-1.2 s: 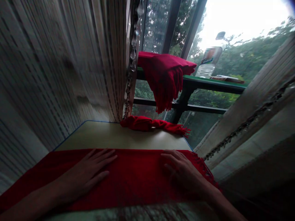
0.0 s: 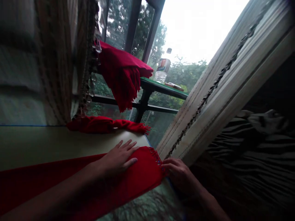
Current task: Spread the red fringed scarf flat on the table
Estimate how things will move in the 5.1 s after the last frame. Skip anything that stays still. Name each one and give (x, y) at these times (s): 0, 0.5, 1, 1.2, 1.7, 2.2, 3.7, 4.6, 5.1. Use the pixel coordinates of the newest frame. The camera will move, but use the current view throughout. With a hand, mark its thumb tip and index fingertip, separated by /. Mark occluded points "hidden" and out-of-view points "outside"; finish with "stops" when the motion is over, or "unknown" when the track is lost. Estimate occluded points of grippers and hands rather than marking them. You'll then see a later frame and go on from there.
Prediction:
long red fringed scarf: (62, 184) (74, 178) (77, 178) (77, 177) (70, 181) (19, 209) (13, 220) (14, 218) (21, 214)
left hand: (136, 161)/(140, 149) (137, 160)/(139, 150) (139, 162)/(140, 150) (141, 166)/(140, 151) (143, 174)/(144, 152) outside/(131, 197) (102, 197)/(104, 163) (102, 197)/(104, 163) unknown
right hand: (165, 169)/(159, 168) (166, 171)/(162, 170) (171, 178)/(165, 178) (173, 180)/(165, 178) (143, 162)/(139, 148) (136, 161)/(136, 149) (119, 171)/(120, 153) (121, 168)/(121, 152) (122, 166)/(123, 149)

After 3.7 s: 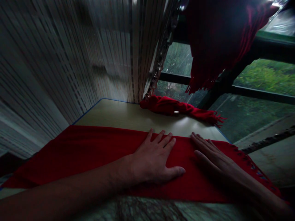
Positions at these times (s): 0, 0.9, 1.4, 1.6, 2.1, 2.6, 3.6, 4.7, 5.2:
long red fringed scarf: (122, 157) (122, 155) (123, 155) (122, 154) (122, 153) (120, 152) (127, 151) (185, 150) (155, 145)
right hand: (194, 154)/(189, 135) (196, 152)/(190, 135) (197, 150)/(193, 132) (196, 151)/(194, 131) (190, 159)/(184, 138) (200, 153)/(197, 137) (212, 141)/(206, 130) (198, 150)/(193, 131) (218, 138)/(211, 129)

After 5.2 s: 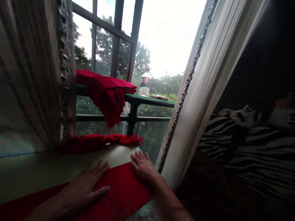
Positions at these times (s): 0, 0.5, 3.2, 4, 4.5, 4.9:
long red fringed scarf: (65, 206) (42, 220) outside outside outside outside
left hand: (109, 188)/(111, 166) (119, 184)/(117, 167) (113, 204)/(115, 178) stops
right hand: (132, 163)/(131, 155) (148, 164)/(144, 163) unknown

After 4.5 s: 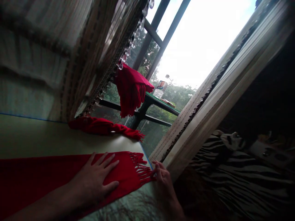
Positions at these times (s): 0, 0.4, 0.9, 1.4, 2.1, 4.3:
right hand: (157, 165)/(150, 177) (153, 164)/(146, 175) (151, 158)/(143, 168) (150, 156)/(144, 168) (153, 155)/(147, 166) (157, 155)/(150, 167)

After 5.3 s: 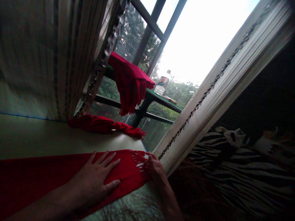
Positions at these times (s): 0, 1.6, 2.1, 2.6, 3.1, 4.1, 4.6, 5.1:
right hand: (152, 155)/(143, 167) (144, 157)/(137, 161) (152, 152)/(146, 157) unknown

